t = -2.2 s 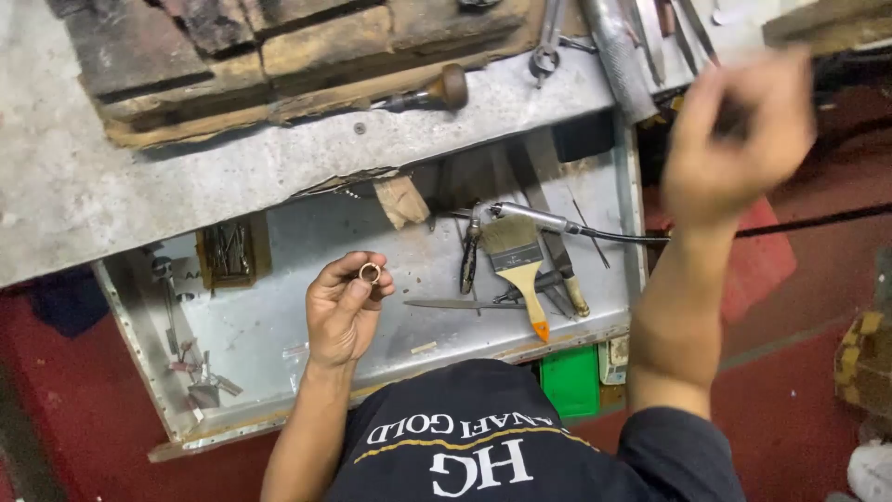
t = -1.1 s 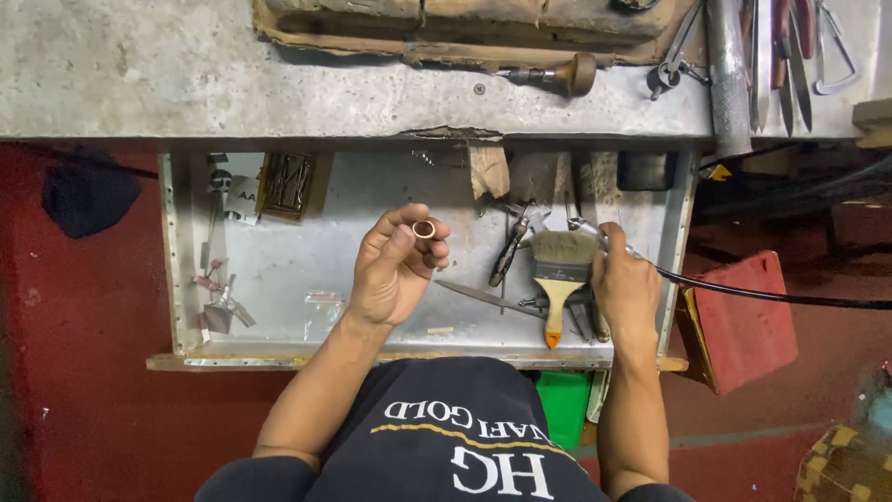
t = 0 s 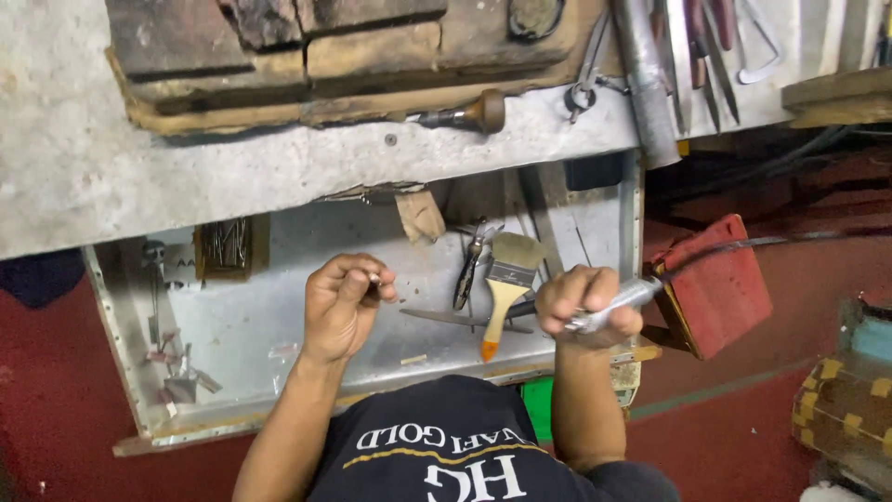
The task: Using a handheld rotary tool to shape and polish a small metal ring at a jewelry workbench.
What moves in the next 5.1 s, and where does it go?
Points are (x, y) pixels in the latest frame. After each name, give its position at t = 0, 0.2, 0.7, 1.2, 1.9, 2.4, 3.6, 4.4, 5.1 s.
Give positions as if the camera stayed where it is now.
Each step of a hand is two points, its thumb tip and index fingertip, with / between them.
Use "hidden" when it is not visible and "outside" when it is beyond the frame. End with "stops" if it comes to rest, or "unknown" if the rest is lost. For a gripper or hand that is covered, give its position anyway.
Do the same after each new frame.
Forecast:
small gold ring: (374, 279) (369, 280) (371, 278) (371, 267) (411, 241) stops
silver rotary tool handpiece with black cable: (613, 304) (663, 240) outside outside (547, 269) (498, 285) (479, 284) stops
left hand: (361, 272)/(374, 269) (360, 278)/(370, 266) (365, 280)/(367, 265) (372, 279)/(372, 252) (414, 251)/(402, 226) (416, 248)/(399, 223) (419, 244)/(400, 228) stops
right hand: (626, 319)/(596, 311) (631, 229)/(590, 210) outside/(603, 2) outside/(600, 10) (527, 270)/(531, 221) (459, 283)/(477, 257) (437, 275)/(463, 261) (433, 273)/(457, 257) (430, 268)/(453, 251)

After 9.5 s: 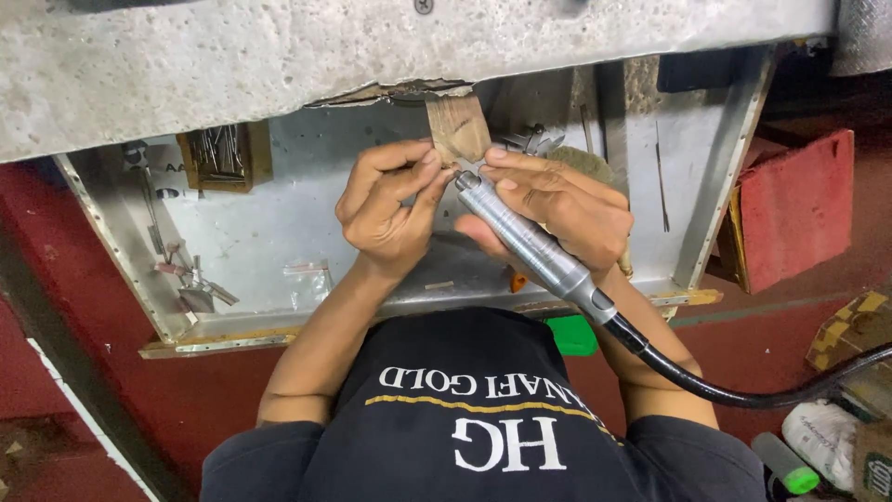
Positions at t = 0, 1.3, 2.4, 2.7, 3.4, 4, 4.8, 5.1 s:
small gold ring: (446, 165) (447, 166) (407, 236) (413, 234) (435, 254) (402, 230) (402, 208) (402, 205)
silver rotary tool handpiece with black cable: (532, 244) (533, 245) (665, 242) (666, 231) (693, 250) outside outside outside
left hand: (450, 163)/(436, 159) (450, 165)/(438, 163) (382, 231)/(412, 221) (386, 231)/(415, 221) (440, 274)/(426, 228) (404, 237)/(402, 236) (403, 219)/(403, 212) (406, 217)/(403, 209)
right hand: (464, 214)/(497, 191) (465, 217)/(498, 191) (641, 219)/(644, 189) (643, 210)/(648, 185) (641, 227)/(668, 199) outside outside outside

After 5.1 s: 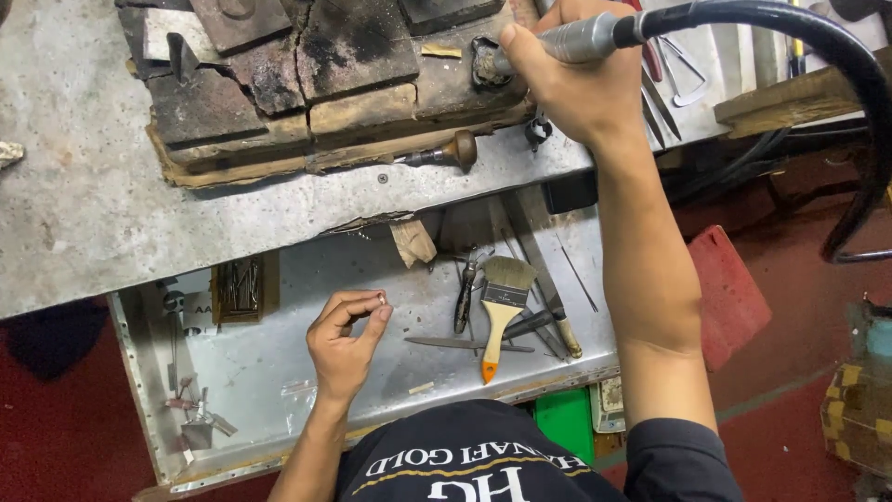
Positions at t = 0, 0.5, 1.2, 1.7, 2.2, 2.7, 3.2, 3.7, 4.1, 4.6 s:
small gold ring: (382, 298) (394, 277) (408, 268) stops
silver rotary tool handpiece with black cable: (569, 43) (615, 106) (475, 306) (470, 306) stops
left hand: (386, 306)/(383, 301) (399, 285)/(388, 269) (408, 274)/(390, 259) (409, 273)/(390, 259) (409, 269)/(391, 258) (409, 268)/(395, 260) stops
right hand: (510, 30)/(547, 57) (563, 64)/(572, 103) (433, 297)/(449, 278) (427, 294)/(446, 279) stops

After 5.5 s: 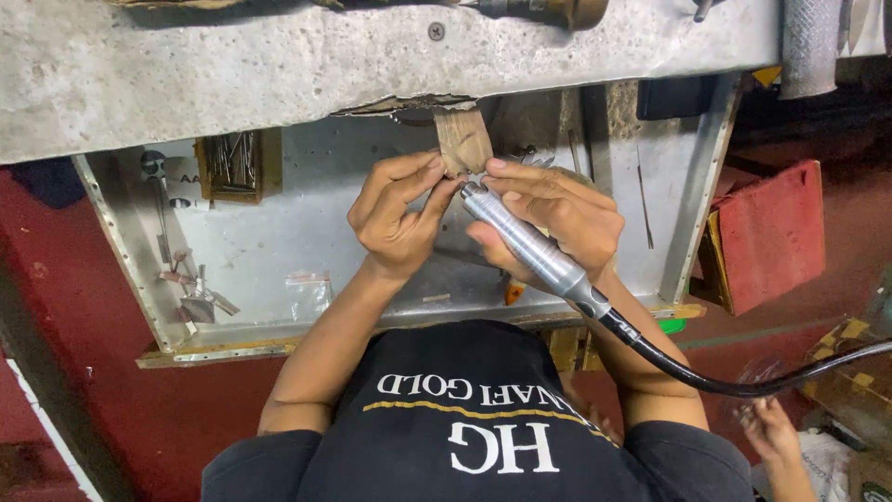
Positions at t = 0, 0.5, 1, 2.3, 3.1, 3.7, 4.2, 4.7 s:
small gold ring: (450, 174) (451, 173) (450, 173) (451, 173) (445, 186) (412, 200) stops
silver rotary tool handpiece with black cable: (532, 248) (526, 245) (525, 244) (526, 245) (607, 241) outside outside outside
left hand: (456, 173)/(441, 163) (454, 172)/(442, 162) (452, 170)/(442, 162) (452, 169)/(444, 164) (452, 188)/(436, 170) (410, 205)/(407, 202) (409, 206)/(402, 189) (411, 207)/(404, 185)
right hand: (469, 225)/(502, 204) (470, 219)/(498, 202) (469, 218)/(497, 204) (467, 215)/(496, 201) (560, 231)/(570, 200) outside outside outside

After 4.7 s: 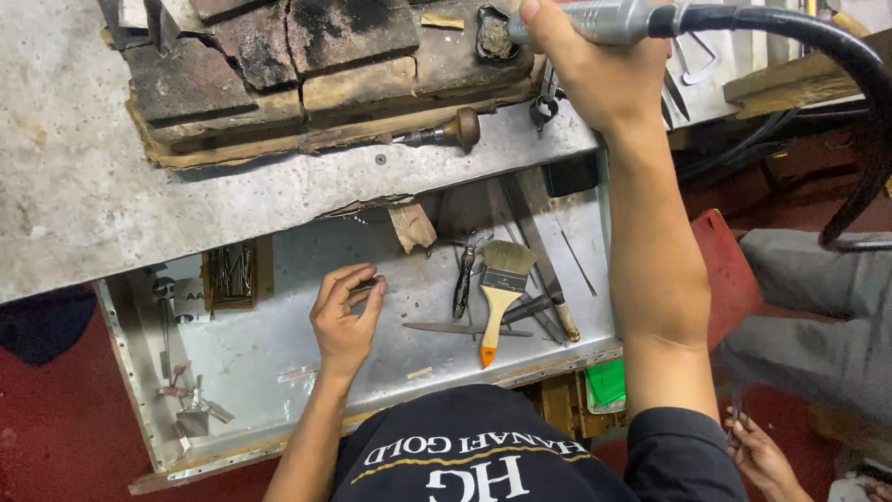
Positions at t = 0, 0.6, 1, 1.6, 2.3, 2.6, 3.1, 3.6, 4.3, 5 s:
small gold ring: (376, 279) (377, 280) (379, 280) (410, 255) (408, 254) stops
silver rotary tool handpiece with black cable: (592, 22) (586, 24) (581, 32) (507, 283) (473, 290) (473, 291) (472, 292) (467, 291) stops
left hand: (381, 286)/(373, 268) (384, 286)/(373, 270) (385, 286)/(374, 270) (408, 263)/(391, 244) (413, 255)/(395, 245) (409, 255)/(389, 244) (408, 255)/(390, 243) (409, 253)/(393, 244) stops
right hand: outside/(566, 23) (525, 2)/(559, 29) (519, 7)/(549, 36) (462, 275)/(474, 247) (429, 279)/(445, 266) (428, 282)/(448, 268) (427, 280)/(446, 266) (422, 280)/(444, 265) (423, 266)/(438, 253) (420, 280)/(438, 265)

